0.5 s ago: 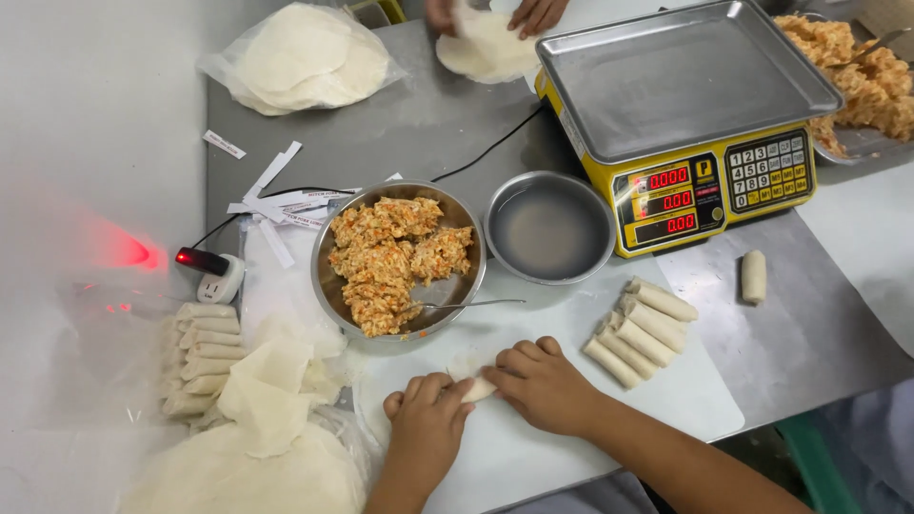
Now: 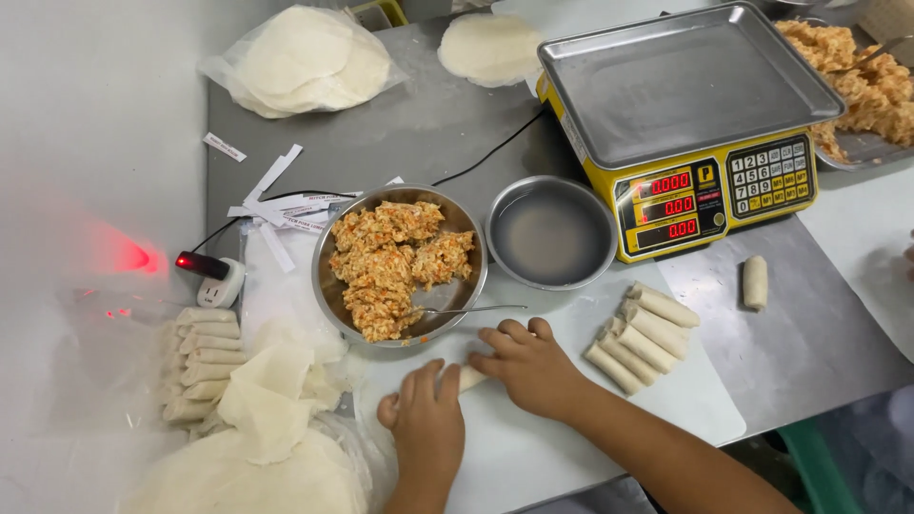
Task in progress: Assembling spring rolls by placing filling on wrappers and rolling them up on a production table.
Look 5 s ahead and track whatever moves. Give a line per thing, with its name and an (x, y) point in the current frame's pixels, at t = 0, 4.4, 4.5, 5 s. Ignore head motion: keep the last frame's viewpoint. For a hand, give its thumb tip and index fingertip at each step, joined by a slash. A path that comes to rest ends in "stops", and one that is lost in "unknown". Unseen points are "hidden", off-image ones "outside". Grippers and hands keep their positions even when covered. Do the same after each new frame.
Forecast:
rolled spring roll: (468, 378) (664, 310) hidden hidden
left hand: (449, 394)/(456, 371) (313, 500)/(302, 511) outside/(298, 501) outside/(335, 509)
right hand: (502, 359)/(475, 360) (684, 324)/(676, 296) (680, 332)/(668, 311) (610, 416)/(589, 407)

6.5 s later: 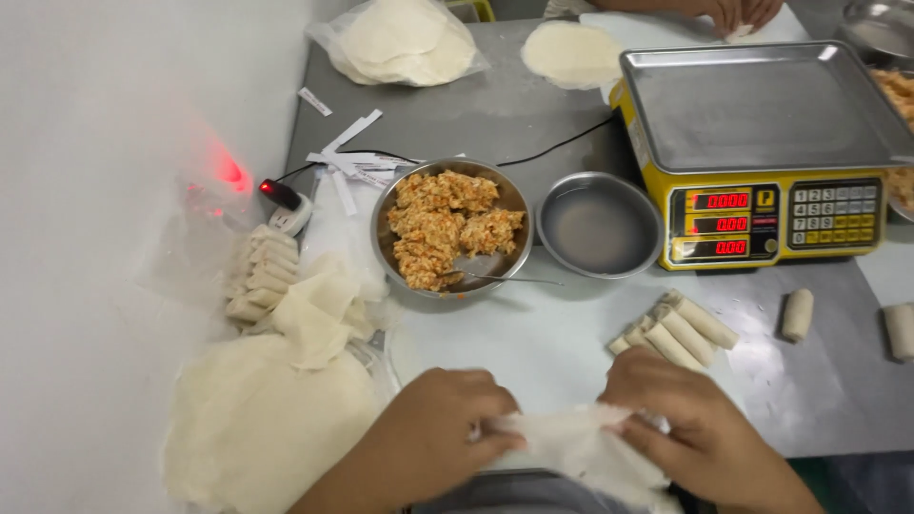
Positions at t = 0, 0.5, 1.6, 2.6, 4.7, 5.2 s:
thin spring roll wrapper: (586, 450) (495, 370) (517, 399) (517, 399) (477, 400) (504, 390)
left hand: (527, 445)/(516, 425) (493, 436)/(498, 435) (529, 426)/(513, 367) (526, 426)/(511, 368) unknown
right hand: (607, 420)/(599, 418) (581, 404)/(557, 391) (555, 369)/(549, 369) (536, 382)/(527, 340) outside (593, 390)/(578, 368)

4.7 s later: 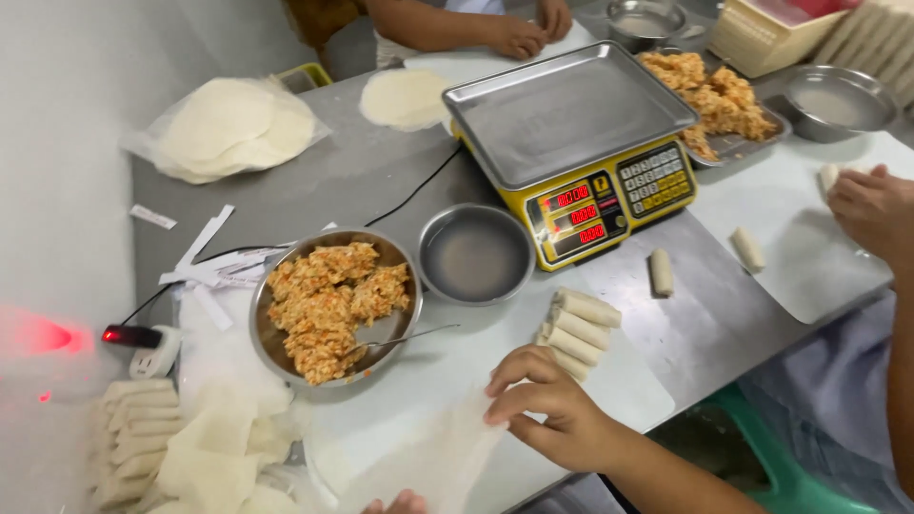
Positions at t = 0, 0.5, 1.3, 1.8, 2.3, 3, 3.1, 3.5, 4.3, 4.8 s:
metal fork: (400, 338) (400, 338) (400, 338) (400, 338) (400, 338) (389, 276) (400, 283) (405, 318) (411, 321) (388, 332)
small portion of orange filling: hidden hidden hidden hidden hidden hidden hidden (388, 340) (382, 354) (372, 355)
right hand: (849, 201)/(836, 208) (531, 412)/(509, 398) (423, 456)/(397, 428) (423, 411)/(405, 378) (432, 379)/(430, 370) (444, 274)/(434, 280) (446, 293)/(432, 285) (430, 312)/(440, 313) (435, 304)/(446, 302) (419, 318)/(430, 318)

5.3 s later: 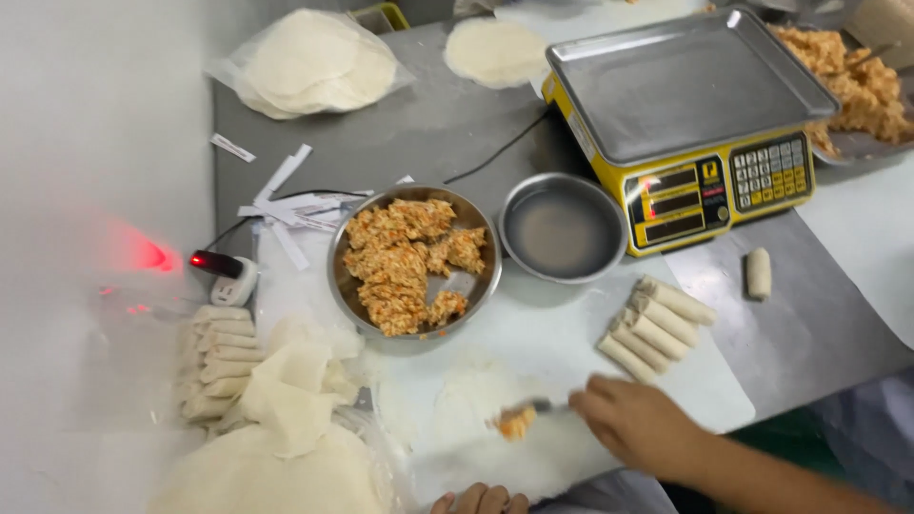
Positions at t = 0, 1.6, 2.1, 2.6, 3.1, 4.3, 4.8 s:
thin spring roll wrapper: (500, 425) (498, 401) (504, 411) (502, 423) stops
metal fork: (548, 407) (492, 288) stops
small portion of orange filling: (514, 423) (516, 452) (513, 460) (510, 468) (516, 458) hidden hidden
right hand: (586, 416)/(575, 410) (521, 333)/(500, 314) (531, 464)/(518, 452) (533, 464)/(531, 460) (570, 458)/(544, 433) (551, 463)/(525, 450) (484, 424)/(449, 399)

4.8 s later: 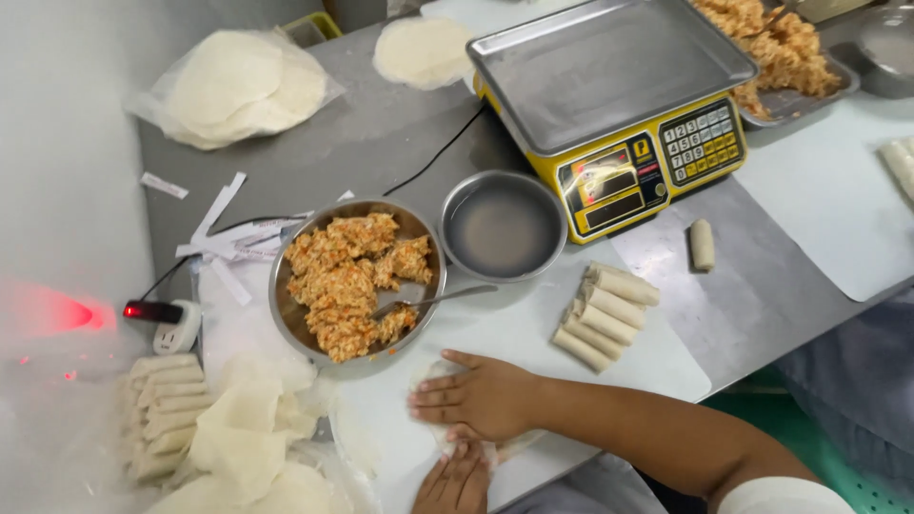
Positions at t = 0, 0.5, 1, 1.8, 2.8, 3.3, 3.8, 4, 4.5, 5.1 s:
thin spring roll wrapper: (468, 425) (464, 416) (467, 405) (458, 407) (464, 409) (461, 415) (457, 410) (451, 406) stops
left hand: (474, 470)/(487, 452) (486, 472)/(483, 444) (497, 462)/(494, 438) (487, 455)/(494, 453) (494, 463)/(488, 455) (491, 461)/(478, 453) (471, 462)/(471, 458) (456, 447)/(464, 447) (459, 450)/(461, 440) (450, 443)/(453, 418)
right hand: (449, 429)/(414, 408) (426, 400)/(401, 367) (518, 435)/(503, 410) (503, 462)/(486, 455) (447, 375)/(425, 345) (462, 407)/(441, 380) (492, 446)/(484, 454) (476, 433)/(475, 441) (483, 429)/(480, 436) (473, 416)/(473, 416)

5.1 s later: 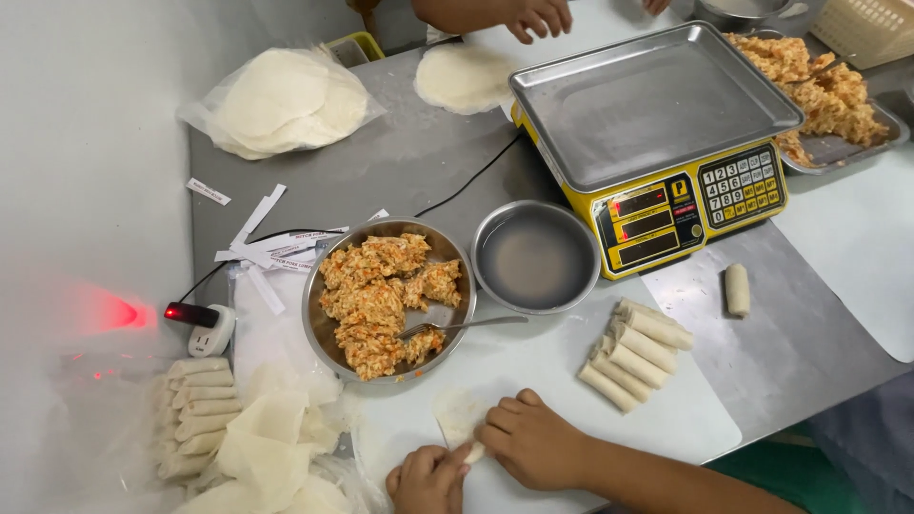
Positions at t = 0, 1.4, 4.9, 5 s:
thin spring roll wrapper: (466, 434) (450, 409) hidden hidden
left hand: (464, 468)/(469, 443) (466, 437)/(436, 395) unknown
right hand: (491, 444)/(491, 444) (474, 415)/(441, 384) (583, 446)/(559, 442) (584, 430)/(565, 442)

